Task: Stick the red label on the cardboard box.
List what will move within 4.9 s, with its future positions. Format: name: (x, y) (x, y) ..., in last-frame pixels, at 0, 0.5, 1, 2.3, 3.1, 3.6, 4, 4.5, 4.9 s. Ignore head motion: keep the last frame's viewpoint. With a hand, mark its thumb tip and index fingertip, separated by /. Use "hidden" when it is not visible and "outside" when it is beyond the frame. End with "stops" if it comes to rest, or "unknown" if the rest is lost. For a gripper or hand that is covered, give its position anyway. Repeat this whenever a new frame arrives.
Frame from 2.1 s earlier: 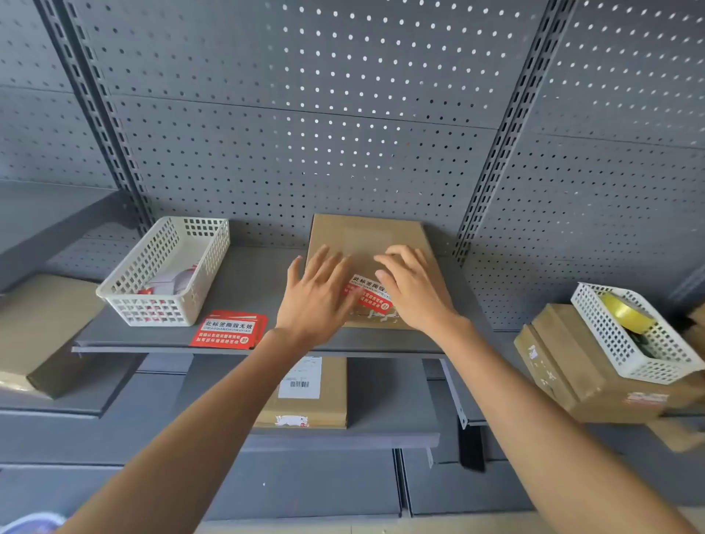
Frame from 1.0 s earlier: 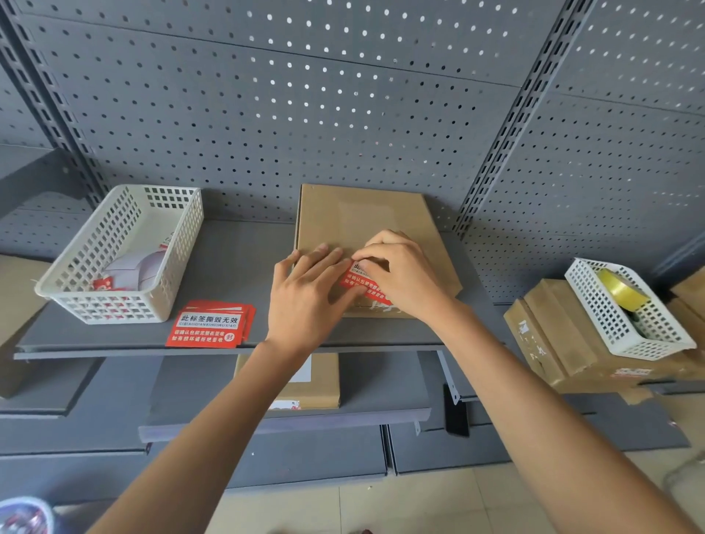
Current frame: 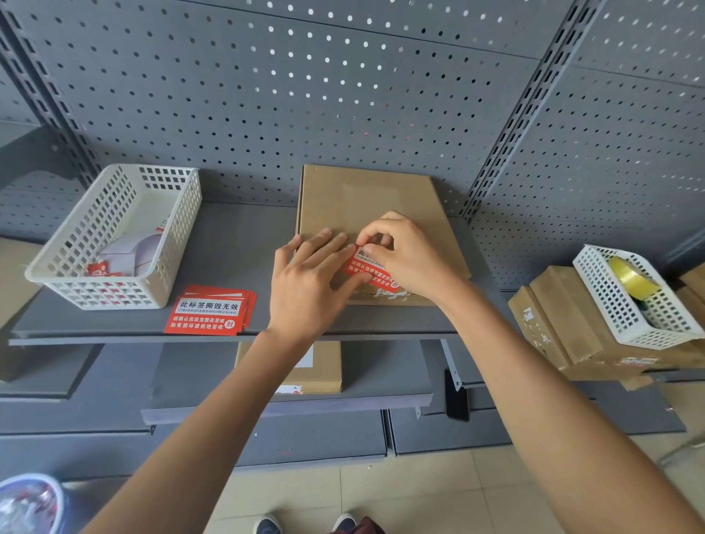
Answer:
left hand: (364, 269)/(345, 246) (364, 270)/(345, 247) (361, 266)/(354, 252) (354, 244)/(351, 243) (357, 237)/(352, 252) (364, 241)/(357, 252) (349, 240)/(355, 252) stops
right hand: (365, 245)/(358, 247) (366, 247)/(362, 241) (363, 241)/(362, 246) (362, 237)/(363, 245) (362, 255)/(365, 254) (369, 255)/(366, 258) (371, 261)/(376, 253) (372, 255)/(382, 261) (372, 255)/(383, 264)

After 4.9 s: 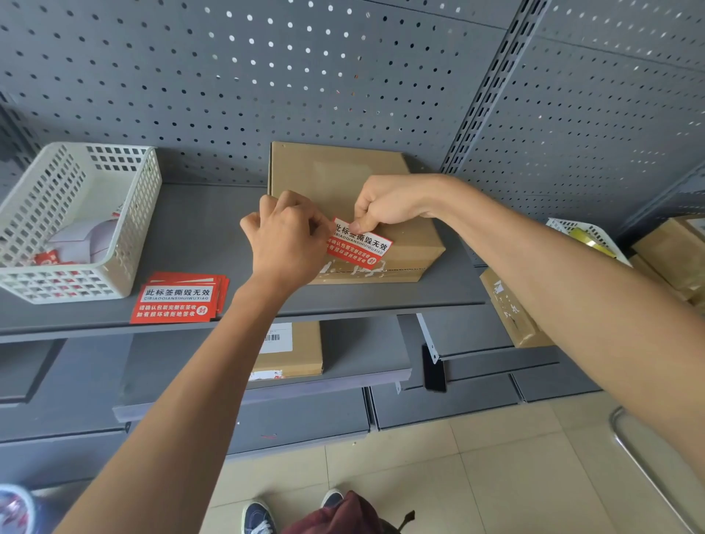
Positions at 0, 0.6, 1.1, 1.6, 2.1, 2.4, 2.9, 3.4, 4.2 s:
left hand: (324, 217)/(328, 229) (324, 218)/(329, 229) (320, 219)/(328, 231) (324, 216)/(326, 230) (328, 216)/(329, 231) (337, 214)/(329, 223) (334, 216)/(330, 237) (330, 233)/(331, 243) (324, 235)/(320, 241)
right hand: (347, 232)/(358, 241) (358, 239)/(366, 241) (375, 235)/(382, 244) (363, 228)/(368, 230) (341, 234)/(347, 238) (345, 232)/(347, 237) (347, 225)/(351, 213) (341, 235)/(342, 236) (338, 235)/(343, 240)

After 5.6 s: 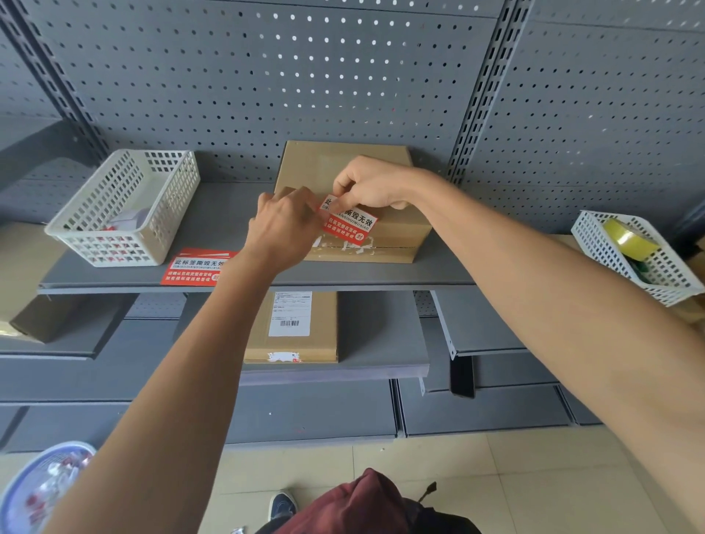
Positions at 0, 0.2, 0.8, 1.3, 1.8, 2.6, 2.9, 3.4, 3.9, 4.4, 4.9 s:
left hand: (331, 206)/(317, 215) (327, 211)/(322, 211) (325, 216)/(331, 198) (348, 210)/(329, 216) (347, 210)/(335, 206) (348, 209)/(339, 209) (345, 205)/(338, 209) (342, 220)/(337, 213) (341, 216)/(345, 202) (337, 221)/(335, 207) (333, 219)/(328, 219)
right hand: (326, 214)/(335, 216) (327, 213)/(333, 215) (354, 220)/(358, 220) (353, 220)/(358, 220) (364, 221)/(373, 226) (355, 220)/(364, 208) (354, 218)/(357, 218) (351, 221)/(354, 220) (346, 221)/(352, 221) (338, 221)/(339, 221) (338, 223)/(338, 223)

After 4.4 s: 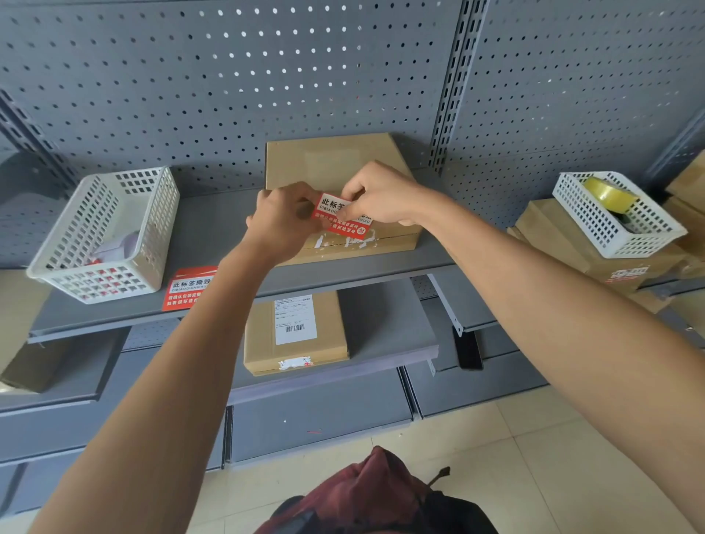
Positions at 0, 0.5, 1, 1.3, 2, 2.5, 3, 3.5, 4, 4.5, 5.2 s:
red and white label: (344, 217) (344, 217) (343, 218) (344, 217) (345, 218) (347, 219) (346, 218) (346, 218) (348, 218) (347, 212) (356, 198)
left hand: (339, 217)/(334, 203) (334, 217)/(326, 217) (341, 225)/(326, 211) (345, 219)/(335, 199) (333, 215)/(324, 207) (330, 222)/(321, 222) (332, 216)/(321, 212) (323, 216)/(324, 215) (327, 214)/(325, 216) (325, 212)/(323, 215) (335, 197)/(336, 206)
right hand: (338, 218)/(339, 217) (338, 219)/(338, 219) (340, 220)/(339, 219) (341, 221)/(339, 219) (342, 221)/(339, 218) (343, 221)/(339, 215) (367, 219)/(368, 214) (372, 212)/(374, 216) (372, 211)/(373, 216) (375, 202)/(375, 207) (387, 185)/(386, 190)

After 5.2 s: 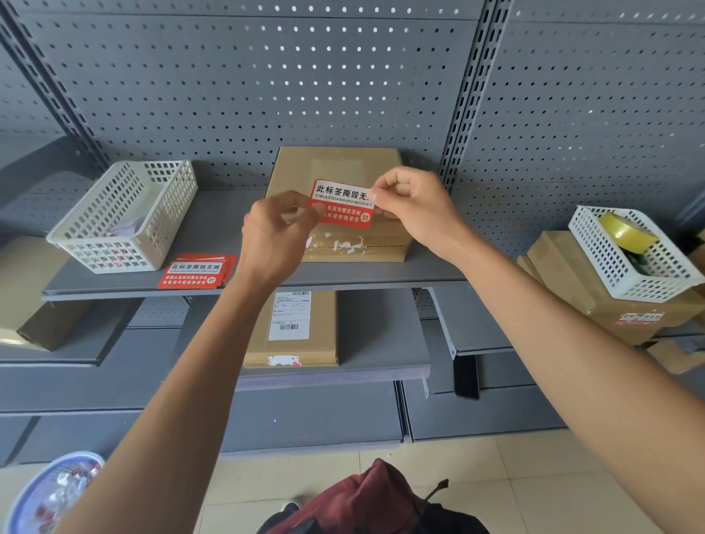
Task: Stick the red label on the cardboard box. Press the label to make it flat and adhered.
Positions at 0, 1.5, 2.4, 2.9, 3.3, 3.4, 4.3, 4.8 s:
large flat cardboard box: (339, 201) (339, 201) (339, 201) (341, 183) (339, 170) (339, 168) (339, 161) (340, 162)
red and white label: (342, 204) (335, 205) (342, 228) (339, 183) (337, 166) (336, 165) (334, 158) (335, 160)
left hand: (319, 200)/(321, 209) (304, 194)/(305, 202) (314, 223)/(314, 228) (312, 182)/(310, 181) (308, 163)/(307, 169) (308, 160)/(306, 169) (306, 155)/(310, 159) (307, 157)/(310, 164)
right hand: (373, 195)/(373, 200) (367, 206)/(366, 209) (372, 227)/(370, 230) (367, 185)/(364, 187) (367, 164)/(364, 169) (368, 162)/(364, 169) (364, 156)/(364, 164) (361, 155)/(365, 165)

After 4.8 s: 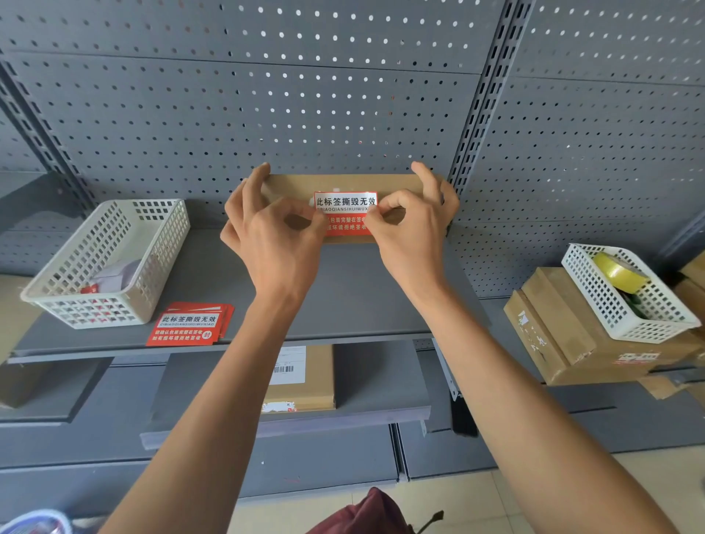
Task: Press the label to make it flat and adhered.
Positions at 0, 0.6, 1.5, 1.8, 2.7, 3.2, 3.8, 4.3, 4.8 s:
left hand: (318, 212)/(320, 219) (321, 213)/(318, 219) (348, 194)/(306, 203) (341, 196)/(304, 204) (311, 191)/(306, 202) (298, 192)/(295, 191) (312, 192)/(296, 192) (322, 209)/(296, 191) (321, 232)/(296, 192)
right hand: (373, 209)/(376, 219) (375, 212)/(384, 221) (352, 196)/(385, 173) (348, 195)/(384, 177) (368, 193)/(383, 175) (387, 194)/(387, 175) (374, 192)/(386, 171) (373, 213)/(391, 173) (374, 230)/(394, 173)

